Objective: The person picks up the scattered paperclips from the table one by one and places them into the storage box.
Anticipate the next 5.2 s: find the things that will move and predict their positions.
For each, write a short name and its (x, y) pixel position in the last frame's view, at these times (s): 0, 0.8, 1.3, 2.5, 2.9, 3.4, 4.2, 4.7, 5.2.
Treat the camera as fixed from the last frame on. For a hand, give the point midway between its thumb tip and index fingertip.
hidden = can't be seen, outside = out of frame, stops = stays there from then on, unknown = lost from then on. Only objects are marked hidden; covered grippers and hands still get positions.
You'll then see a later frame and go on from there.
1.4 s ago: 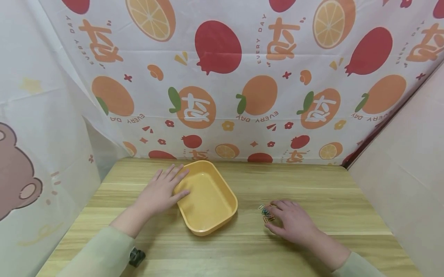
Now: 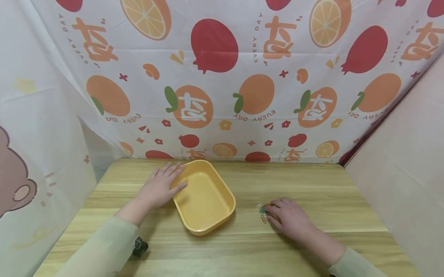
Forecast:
right hand: (254, 214) (254, 218) (255, 219) (256, 220) (255, 219) (256, 218) (259, 217) (265, 224) (263, 223)

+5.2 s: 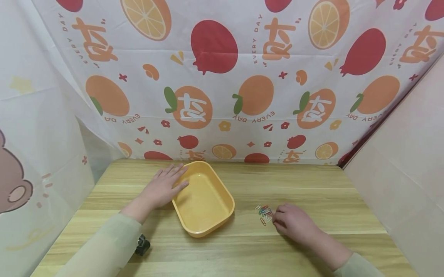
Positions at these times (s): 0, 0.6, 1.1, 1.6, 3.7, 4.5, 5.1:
red paperclip: (274, 222) (275, 223) (275, 223) (275, 223) (264, 213) (251, 205) (237, 202)
right hand: (262, 224) (265, 225) (265, 224) (265, 225) (256, 213) (240, 206) (226, 202)

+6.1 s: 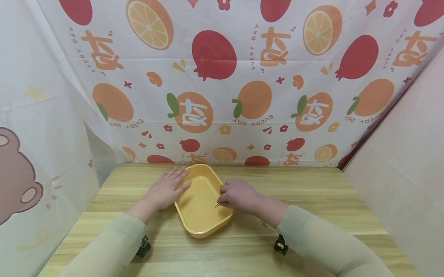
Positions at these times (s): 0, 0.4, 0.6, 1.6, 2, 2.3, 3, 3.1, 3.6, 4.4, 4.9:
red paperclip: (217, 205) (212, 207) (209, 210) stops
right hand: (207, 206) (203, 208) (200, 209) (197, 215) (196, 215) (196, 211) (197, 201) (199, 200) (208, 195) (234, 200) (243, 207)

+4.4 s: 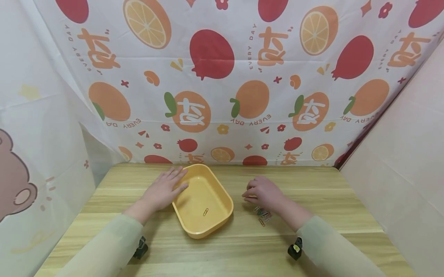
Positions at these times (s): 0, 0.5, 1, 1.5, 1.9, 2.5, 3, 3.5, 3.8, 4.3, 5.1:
white paperclip: hidden hidden hidden hidden hidden (256, 208) (256, 206) (254, 204) (251, 201) (246, 198) (230, 197)
right hand: (232, 200) (241, 207) (244, 209) (245, 210) (246, 209) (247, 208) (245, 207) (242, 204) (240, 202) (235, 198) (218, 197)

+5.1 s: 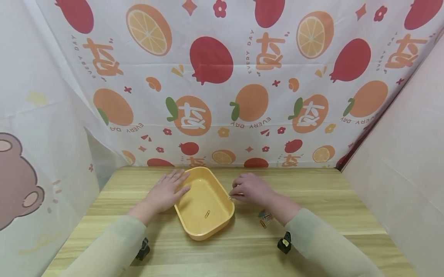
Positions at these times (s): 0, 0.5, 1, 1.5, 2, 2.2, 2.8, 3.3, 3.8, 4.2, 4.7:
white paperclip: (231, 199) (218, 203) (210, 207) (208, 212) stops
right hand: (219, 198) (207, 204) (199, 208) (198, 214) (198, 216) (197, 217) (196, 216) (193, 211) (196, 206) (202, 201) (219, 202)

